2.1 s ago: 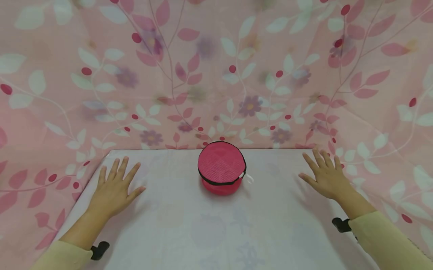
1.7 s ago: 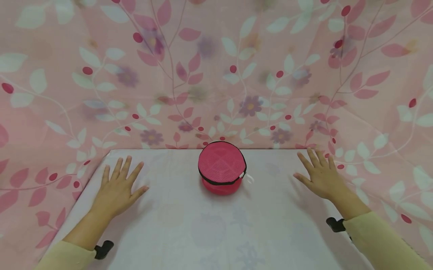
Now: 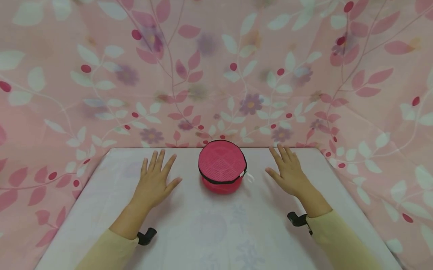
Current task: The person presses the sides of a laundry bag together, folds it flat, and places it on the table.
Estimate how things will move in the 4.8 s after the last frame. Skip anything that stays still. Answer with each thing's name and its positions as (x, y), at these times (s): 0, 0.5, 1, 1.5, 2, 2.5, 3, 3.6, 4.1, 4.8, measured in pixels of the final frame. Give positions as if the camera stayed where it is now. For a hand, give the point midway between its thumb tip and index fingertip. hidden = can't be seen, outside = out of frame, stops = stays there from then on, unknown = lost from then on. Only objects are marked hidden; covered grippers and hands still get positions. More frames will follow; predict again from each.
right hand: (268, 160) (259, 158) (251, 158) (244, 157) (239, 157) (235, 157) stops

